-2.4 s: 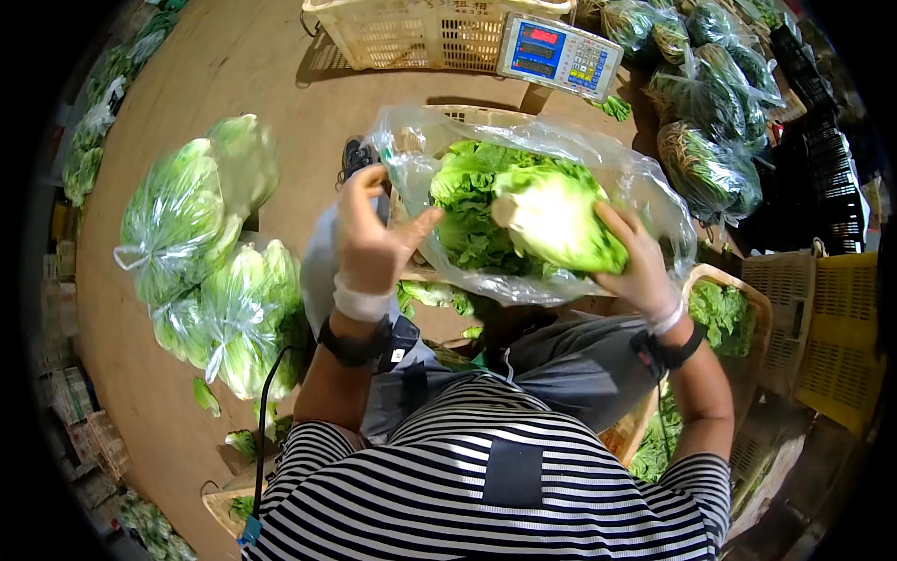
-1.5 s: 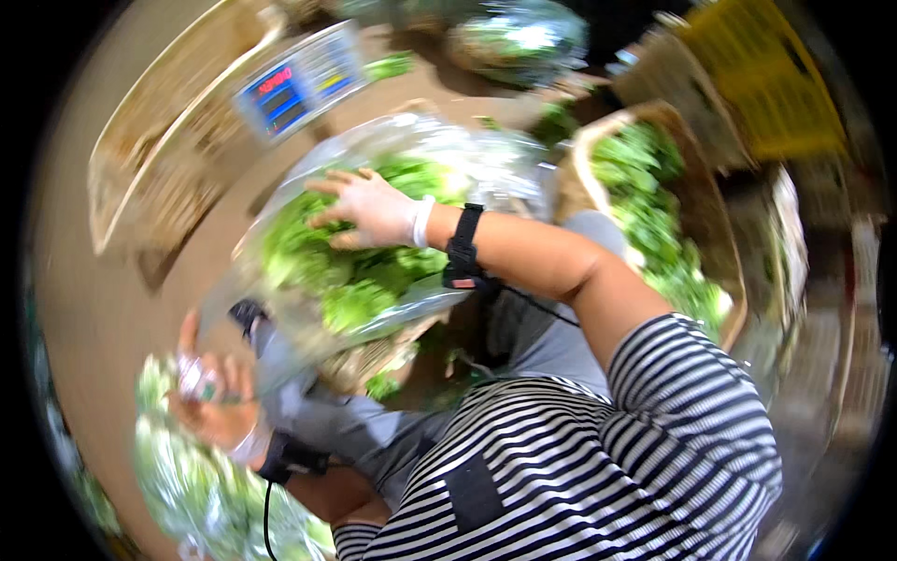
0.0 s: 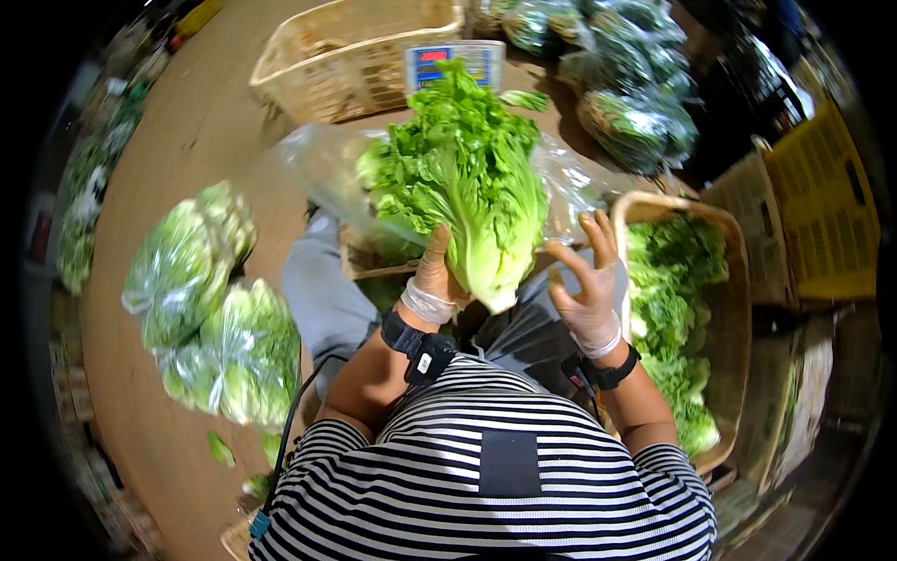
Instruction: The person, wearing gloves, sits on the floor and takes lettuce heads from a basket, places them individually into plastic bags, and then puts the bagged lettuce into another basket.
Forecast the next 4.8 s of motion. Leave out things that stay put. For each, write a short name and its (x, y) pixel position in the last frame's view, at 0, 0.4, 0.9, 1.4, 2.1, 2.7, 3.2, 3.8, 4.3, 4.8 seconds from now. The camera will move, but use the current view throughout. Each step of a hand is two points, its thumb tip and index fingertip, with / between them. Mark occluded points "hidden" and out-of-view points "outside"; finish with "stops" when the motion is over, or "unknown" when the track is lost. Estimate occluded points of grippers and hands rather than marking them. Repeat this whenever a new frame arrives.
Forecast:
clear plastic bag: (421, 189) (421, 189) (421, 189) (421, 189) (421, 189) (421, 189) (386, 200) (383, 152) (401, 174) (375, 168)
green lettuce head: (469, 189) (369, 189) (285, 226) (211, 244) (270, 246) (237, 277) (457, 149) (390, 205) (396, 200) (396, 200)
loose lettuce leaves: hidden hidden (299, 116) (265, 151) (401, 96) hidden hidden hidden hidden hidden
left hand: (437, 224)/(499, 208) (371, 273)/(406, 199) (300, 263)/(324, 217) (243, 318)/(256, 247) (260, 287)/(280, 226) (235, 329)/(250, 262) (320, 185)/(333, 184) (292, 195)/(289, 194) (267, 189)/(294, 163) (260, 190)/(300, 157)
right hand: (552, 279)/(556, 246) (449, 256)/(455, 231) (343, 262)/(331, 251) (309, 282)/(300, 240) (404, 169)/(393, 171) (312, 336)/(258, 329) (464, 190)/(441, 107) (386, 232)/(365, 194) (484, 137)/(485, 158) (434, 105)/(426, 111)

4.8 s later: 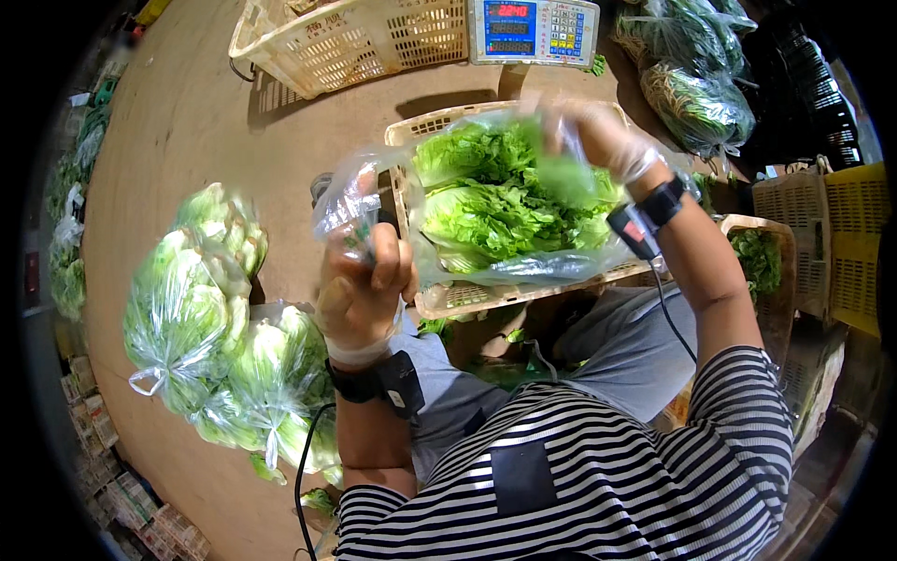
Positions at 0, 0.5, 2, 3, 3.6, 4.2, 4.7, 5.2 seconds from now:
clear plastic bag: (498, 196) (633, 233) (599, 200) (753, 392) stops
green lettuce head: hidden hidden (751, 252) (635, 243) (517, 202) (493, 238) (499, 275) (568, 252)
loose lettuce leaves: hidden hidden hidden hidden hidden (779, 288) (673, 288) outside
left hand: (327, 284)/(369, 182) (273, 243)/(302, 228) (506, 253)/(493, 216) (613, 286)/(637, 268) (570, 294)/(569, 255) (506, 305)/(528, 241) (501, 324)/(565, 274) (433, 336)/(480, 265)
right hand: (562, 94)/(536, 93) (700, 224)/(704, 200) (781, 243)/(774, 247) (683, 423)/(699, 410) (650, 361)/(664, 343) (707, 353)/(702, 327) (636, 390)/(628, 351) (628, 549)/(619, 532)

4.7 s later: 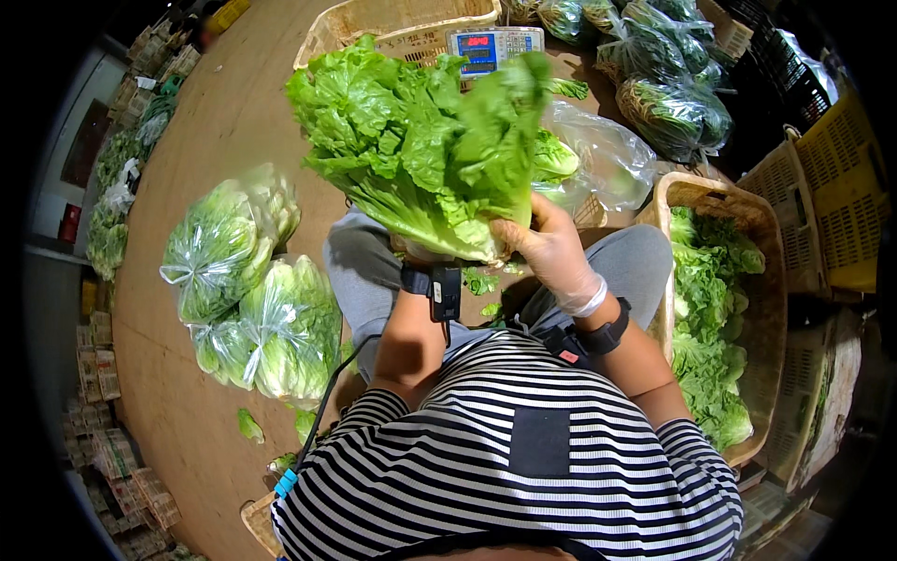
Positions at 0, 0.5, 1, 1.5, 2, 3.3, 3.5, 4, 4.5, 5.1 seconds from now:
green lettuce head: (399, 151) (430, 129) (465, 105) (503, 129) (452, 143) (410, 176) (423, 176) (412, 177) (407, 162) (364, 140)
loose lettuce leaves: (502, 137) (339, 107) hidden hidden hidden hidden hidden hidden hidden hidden
small lettuce leaf scrap: hidden hidden hidden (597, 236) (549, 334) hidden hidden hidden hidden hidden
single lettuce leaf: hidden hidden hidden hidden hidden hidden (459, 142) (496, 157) (544, 153) hidden
left hand: (404, 188)/(448, 159) (360, 184)/(386, 140) (402, 206)/(413, 158) (462, 157)/(486, 144) (418, 163)/(449, 143) (381, 194)/(420, 162) (392, 181)/(435, 154) (383, 196)/(421, 170) (376, 199)/(406, 167) (370, 223)/(375, 167)
right hand: (498, 225)/(499, 209) (408, 241)/(391, 203) (548, 170)/(531, 159) (577, 189)/(559, 189) (526, 322)/(512, 308) (456, 178)/(475, 134) (477, 166)/(485, 153) (530, 143)/(514, 143) (554, 168)/(523, 168) (405, 221)/(432, 113)

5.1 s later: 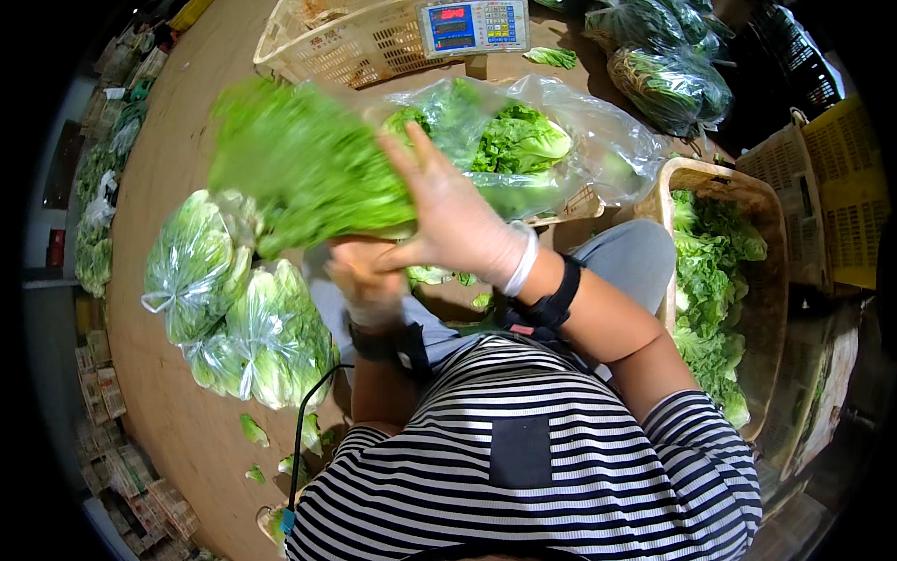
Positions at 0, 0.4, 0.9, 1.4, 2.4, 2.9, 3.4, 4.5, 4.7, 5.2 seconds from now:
clear plastic bag: (512, 147) (465, 159) (486, 153) (491, 157) (521, 131) (512, 132) (493, 123) stops
green lettuce head: (315, 168) (502, 73) (488, 177) (523, 170) stops
green lettuce head: hidden hidden hidden hidden (749, 206) (737, 235) (763, 232) (482, 229) (477, 208) (452, 222)
left hand: (336, 264)/(339, 183) (505, 211)/(504, 191) (519, 238)/(517, 234) (512, 169)/(506, 163) (413, 121)/(434, 115) (439, 182)/(447, 181) (474, 186)/(480, 186) (406, 216)/(449, 188) (405, 221)/(429, 190) (365, 223)/(392, 199)
right hand: (378, 249)/(397, 118) (537, 144)/(535, 93) (562, 199)/(511, 170) (519, 121)/(529, 125) (653, 209)/(645, 197) (759, 240)/(759, 242) (787, 259)/(798, 262) (570, 248)/(580, 224) (673, 166)/(663, 148) (547, 207)/(533, 197)

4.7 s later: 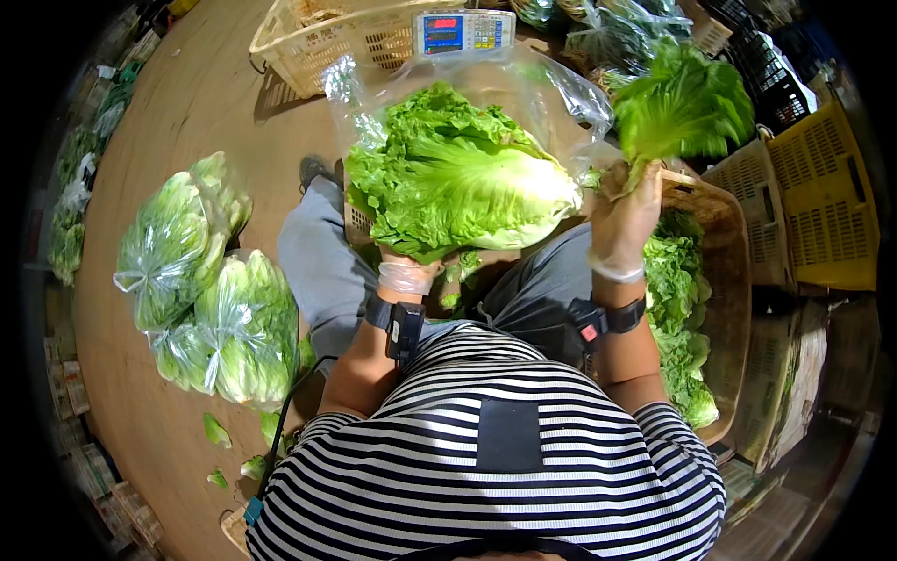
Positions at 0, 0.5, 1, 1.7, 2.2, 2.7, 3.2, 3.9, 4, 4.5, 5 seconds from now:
clear plastic bag: (469, 119) (469, 119) (469, 119) (469, 119) (469, 119) (469, 119) (469, 119) (439, 156) (460, 170) (472, 154) (482, 154)
green lettuce head: (462, 189) (439, 199) (429, 206) (426, 211) (383, 203) (352, 221) (432, 171) (553, 57) (495, 63) (472, 118) (469, 120)
loose lettuce leaves: (680, 105) hidden hidden (558, 123) (163, 217) hidden hidden hidden hidden hidden hidden
left hand: (390, 202)/(414, 178) (349, 204)/(377, 184) (382, 232)/(378, 204) (375, 221)/(380, 197) (288, 248)/(304, 196) (242, 250)/(258, 191) (339, 185)/(375, 157) (499, 126)/(482, 111) (499, 156)/(482, 144) (440, 122)/(437, 125) (460, 71)/(459, 68)
right hand: (643, 163)/(634, 149) (525, 196)/(512, 188) (503, 214)/(505, 194) (571, 178)/(564, 170) (300, 312)/(265, 260) (508, 170)/(462, 170) (518, 207)/(528, 151) (549, 112)/(547, 88) (513, 115)/(509, 79) (511, 132)/(490, 96) (503, 146)/(477, 103)

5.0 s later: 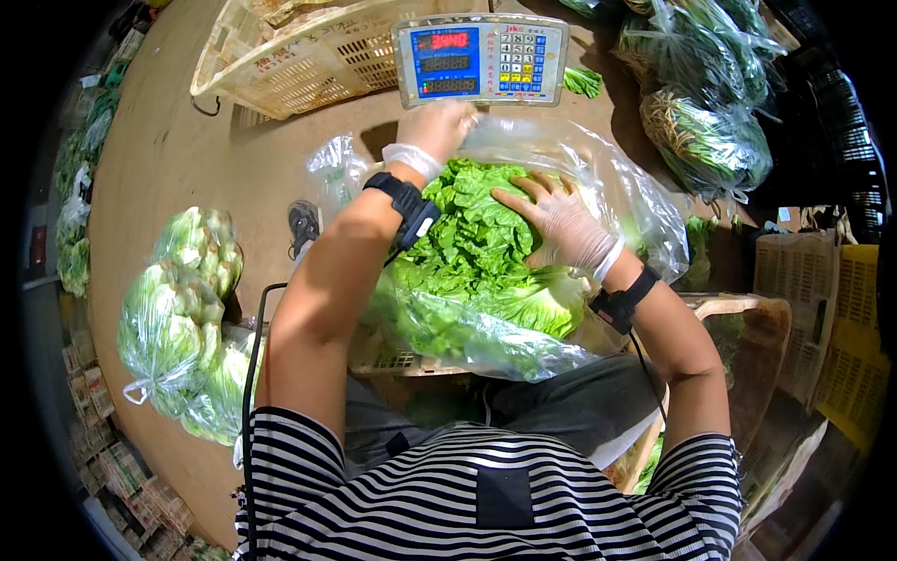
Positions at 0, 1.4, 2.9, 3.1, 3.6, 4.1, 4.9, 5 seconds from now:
clear plastic bag: (505, 252) (412, 444) (561, 394) (561, 397) (547, 356) (541, 350) (517, 500) (517, 500)
green lettuce head: hidden hidden (684, 505) (684, 505) (683, 494) (679, 487) (731, 448) (678, 448)
green lettuce head: hidden hidden (641, 493) (634, 498) (647, 523) (647, 523) hidden hidden
left hand: (475, 121)/(474, 112) (173, 188)/(183, 193) (393, 390)/(416, 352) (400, 388)/(420, 354) (372, 348)/(393, 321) (368, 348)/(388, 325) (577, 525)/(611, 424) (547, 493)/(623, 436)
right hand: (533, 248)/(500, 190) (533, 389)/(528, 373) (622, 508)/(633, 491) (616, 497)/(622, 476) (679, 517)/(705, 493) (682, 490)/(704, 485) (691, 499)/(740, 480) (609, 497)/(670, 513)

